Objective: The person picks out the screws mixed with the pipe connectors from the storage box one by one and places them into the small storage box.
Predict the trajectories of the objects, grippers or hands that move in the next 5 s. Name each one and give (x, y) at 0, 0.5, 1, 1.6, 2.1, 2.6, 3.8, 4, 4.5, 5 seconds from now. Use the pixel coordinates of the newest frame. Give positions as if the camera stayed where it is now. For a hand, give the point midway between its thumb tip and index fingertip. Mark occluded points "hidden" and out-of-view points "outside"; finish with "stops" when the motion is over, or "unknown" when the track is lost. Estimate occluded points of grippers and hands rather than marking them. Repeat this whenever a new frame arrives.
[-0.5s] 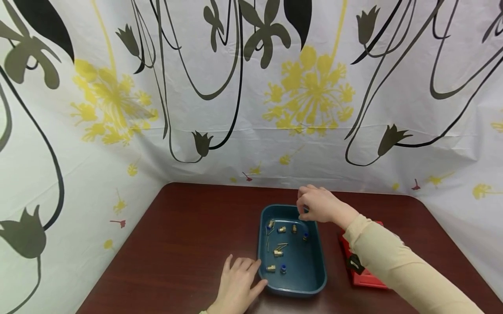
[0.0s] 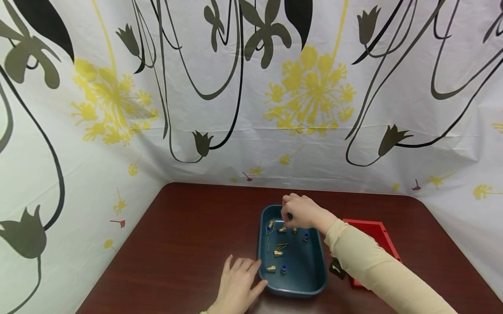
right hand: (290, 227) (279, 233) (277, 238) (279, 239) (282, 238) (281, 241) (282, 246) (282, 247) (280, 245) (279, 240)

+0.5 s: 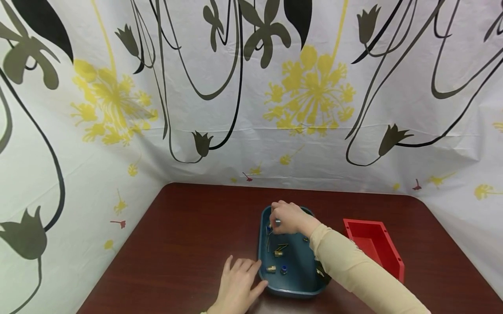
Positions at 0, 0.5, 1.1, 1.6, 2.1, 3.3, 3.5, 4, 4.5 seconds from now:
right hand: (279, 233) (278, 238) (279, 239) (282, 238) (281, 241) (282, 246) (282, 247) (280, 245) (279, 240)

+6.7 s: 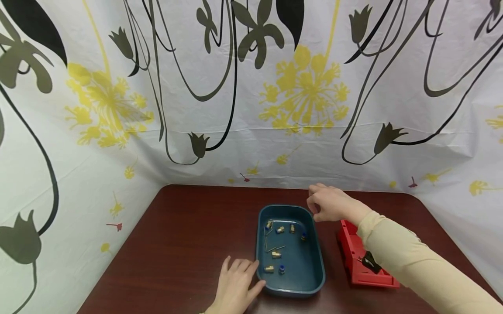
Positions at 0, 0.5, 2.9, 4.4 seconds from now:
right hand: (321, 217) (335, 214) (369, 245) (368, 244)

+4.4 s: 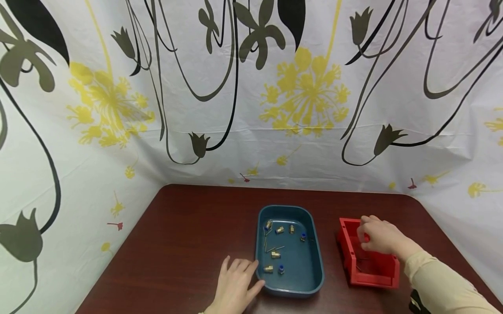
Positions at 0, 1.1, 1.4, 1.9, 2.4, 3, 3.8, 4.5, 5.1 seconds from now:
right hand: (368, 245) (313, 213) (296, 216) (281, 224) (274, 229) (274, 236) (280, 243) (280, 244) (280, 247)

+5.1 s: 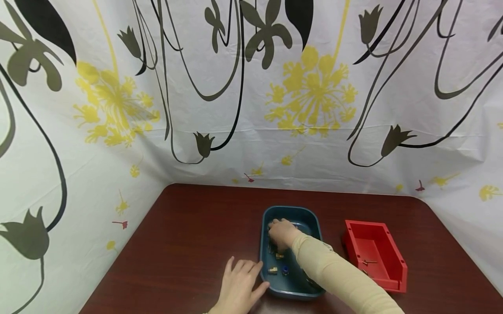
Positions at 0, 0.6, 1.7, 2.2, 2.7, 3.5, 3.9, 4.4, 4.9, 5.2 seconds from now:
small metal screw: hidden hidden (273, 226) (281, 223) (292, 220) (309, 218) (319, 215) (334, 216) (349, 218) (357, 220)
right hand: (284, 248) (284, 247) (286, 232) (291, 227) (299, 223) (317, 219) (326, 217) (341, 218) (356, 219) (365, 222)

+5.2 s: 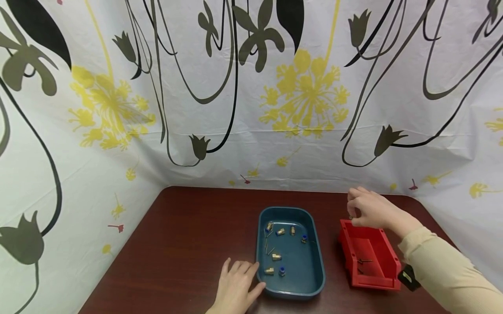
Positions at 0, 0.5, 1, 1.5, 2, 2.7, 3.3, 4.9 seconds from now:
right hand: (358, 220) (365, 227) (365, 235) (363, 241) (364, 248) (362, 256) (363, 255) (320, 208)

